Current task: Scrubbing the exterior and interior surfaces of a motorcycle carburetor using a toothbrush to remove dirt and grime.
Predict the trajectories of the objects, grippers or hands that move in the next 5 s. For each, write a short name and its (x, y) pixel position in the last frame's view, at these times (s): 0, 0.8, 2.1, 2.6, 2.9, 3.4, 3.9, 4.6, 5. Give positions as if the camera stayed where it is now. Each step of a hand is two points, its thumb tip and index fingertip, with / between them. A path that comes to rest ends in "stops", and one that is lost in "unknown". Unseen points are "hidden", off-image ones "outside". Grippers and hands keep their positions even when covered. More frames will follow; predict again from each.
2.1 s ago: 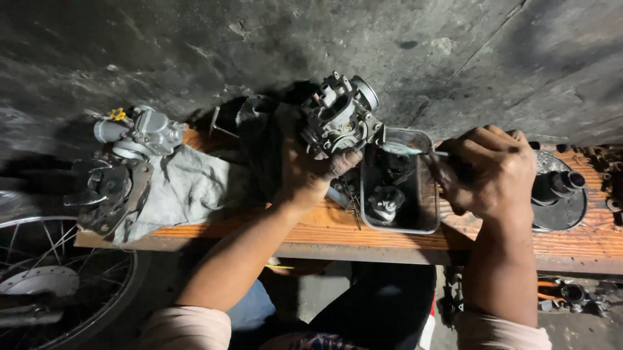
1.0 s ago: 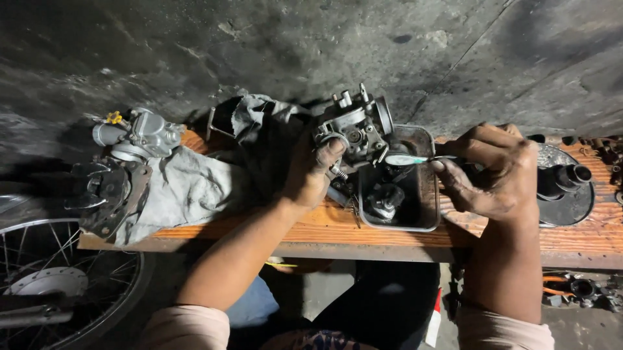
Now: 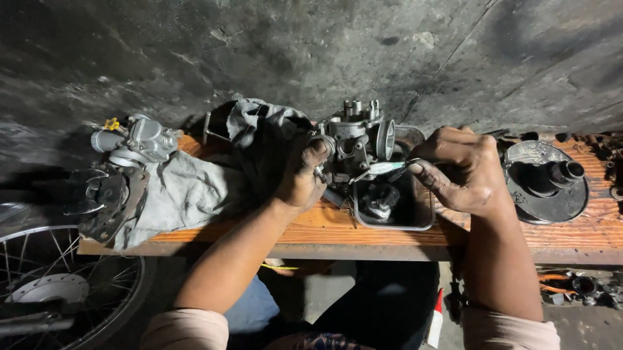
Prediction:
open metal carburetor body: (354, 142) (340, 136) (346, 139) (348, 135) (354, 145) (361, 147) (363, 149) (371, 147) (370, 137)
white and green toothbrush: (410, 163) (415, 149) (430, 144) (405, 165) (406, 167) (452, 134) (426, 174) (451, 153) (440, 146)
left hand: (322, 149)/(324, 152) (302, 123)/(339, 119) (310, 132)/(326, 124) (370, 176)/(332, 106) (370, 185)/(336, 111) (343, 159)/(344, 133) (327, 137)/(332, 130) (387, 196)/(337, 101) (381, 182)/(335, 104)
right hand: (411, 163)/(418, 167) (426, 153)/(429, 153) (433, 142)/(448, 147) (411, 179)/(419, 167) (423, 181)/(427, 170) (455, 137)/(460, 152) (387, 175)/(406, 130) (405, 153)/(418, 137) (405, 150)/(411, 150)

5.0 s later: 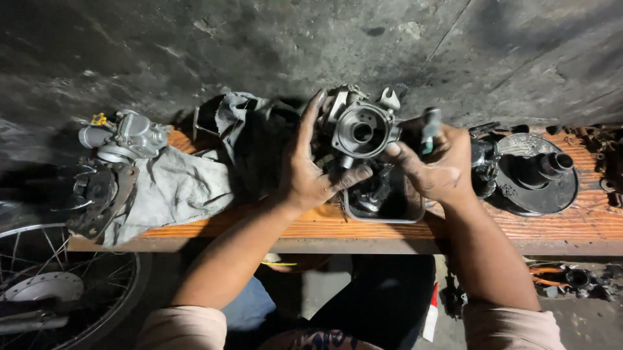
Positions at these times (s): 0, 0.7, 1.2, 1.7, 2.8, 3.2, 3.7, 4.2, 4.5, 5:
open metal carburetor body: (359, 128) (343, 112) (343, 122) (339, 121) (337, 122) (343, 126) (342, 125) (341, 120) (331, 114) (334, 115)
white and green toothbrush: (429, 136) (419, 136) (397, 158) (437, 135) (408, 147) (398, 146) (394, 153) (409, 158) (405, 158) (430, 144)
left hand: (370, 173)/(323, 95) (329, 147)/(326, 136) (316, 136)/(319, 103) (316, 133)/(320, 108) (321, 128)/(319, 111) (329, 137)/(313, 109) (331, 142)/(315, 106) (331, 144)/(311, 99) (315, 134)/(312, 103) (312, 136)/(314, 102)
right hand: (395, 142)/(401, 142) (427, 141)/(426, 141) (400, 177)/(389, 163) (463, 141)/(447, 125) (429, 144)/(417, 134) (428, 142)/(403, 136) (421, 177)/(399, 140) (436, 169)/(416, 155) (411, 163)/(412, 155) (445, 150)/(438, 145)

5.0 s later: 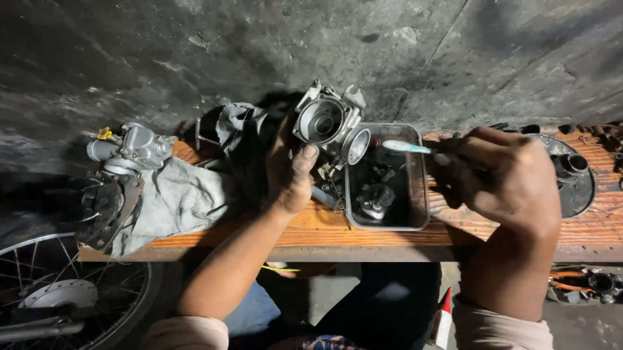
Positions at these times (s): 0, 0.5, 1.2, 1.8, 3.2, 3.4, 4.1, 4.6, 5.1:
open metal carburetor body: (330, 125) (332, 126) (332, 125) (334, 125) (335, 126) (336, 122) (353, 142) (337, 127) (358, 146)
white and green toothbrush: (430, 151) (398, 155) (405, 150) (422, 137) (402, 157) (440, 138) (402, 152) (421, 142) (403, 154)
left hand: (307, 147)/(311, 112) (320, 162)/(293, 117) (328, 164)/(293, 110) (323, 158)/(304, 112) (306, 147)/(306, 119) (313, 150)/(316, 115) (351, 186)/(311, 130) (334, 171)/(293, 119) (362, 191)/(323, 138)
right hand: (445, 157)/(439, 152) (404, 163)/(400, 158) (409, 158)/(414, 164) (435, 136)/(437, 128) (420, 176)/(404, 158) (455, 143)/(457, 147) (408, 159)/(405, 153) (424, 147)/(427, 141) (412, 162)/(402, 156)

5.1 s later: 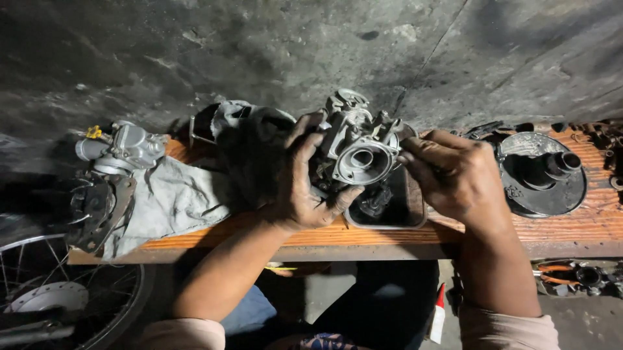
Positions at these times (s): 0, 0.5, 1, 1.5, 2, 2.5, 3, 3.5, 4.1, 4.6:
open metal carburetor body: (357, 144) (341, 130) (357, 144) (339, 131) (344, 126) (323, 112) (338, 122) (345, 133) (348, 144) (342, 140)
white and green toothbrush: (402, 152) (418, 141) (416, 141) (413, 141) (396, 142) (428, 134) (396, 144) (428, 144) (435, 131) (425, 130)
left hand: (361, 189)/(322, 135) (340, 177)/(298, 121) (354, 192)/(316, 135) (340, 179)/(299, 122) (335, 169)/(305, 112) (311, 144)/(291, 94) (328, 154)/(305, 104) (324, 153)/(317, 108) (328, 156)/(323, 114) (319, 154)/(316, 112)
right hand: (411, 159)/(401, 153) (429, 150)/(425, 139) (399, 155)/(418, 171) (425, 150)/(427, 137) (401, 147)/(403, 135) (436, 138)/(431, 127) (402, 138)/(398, 133) (446, 139)/(435, 128) (463, 138)/(436, 121) (445, 136)/(431, 124)

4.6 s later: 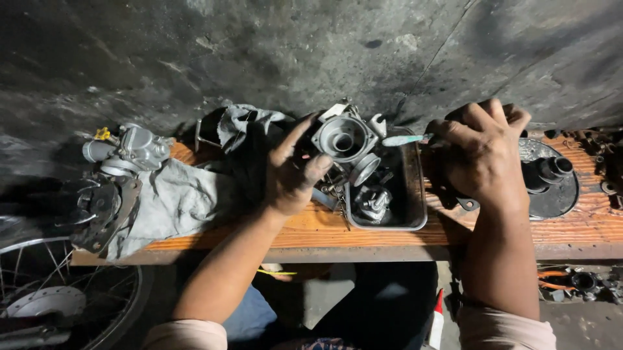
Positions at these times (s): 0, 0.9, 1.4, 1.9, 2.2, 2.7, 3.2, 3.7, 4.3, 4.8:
open metal carburetor body: (347, 146) (347, 149) (336, 143) (331, 132) (332, 134) (334, 131) (335, 127) stops
white and green toothbrush: (424, 137) (420, 134) (409, 143) (389, 158) (389, 156) (430, 135) (410, 144) (397, 159) (401, 154) (424, 137)
left hand: (325, 159)/(321, 118) (332, 155)/(327, 126) (315, 157)/(309, 140) (288, 135)/(299, 129) (291, 139)/(298, 131) (302, 134)/(312, 131) (306, 139)/(315, 115) (308, 136)/(315, 114) (309, 134)/(315, 123) (304, 134)/(317, 129)
right hand: (444, 143)/(431, 131) (423, 140)/(417, 132) (416, 145)/(411, 141) (413, 176)/(405, 170) (409, 175)/(409, 171) (442, 136)/(435, 125) (421, 147)/(413, 137) (416, 155)/(404, 147) (413, 155)/(408, 150) (446, 144)/(423, 131)

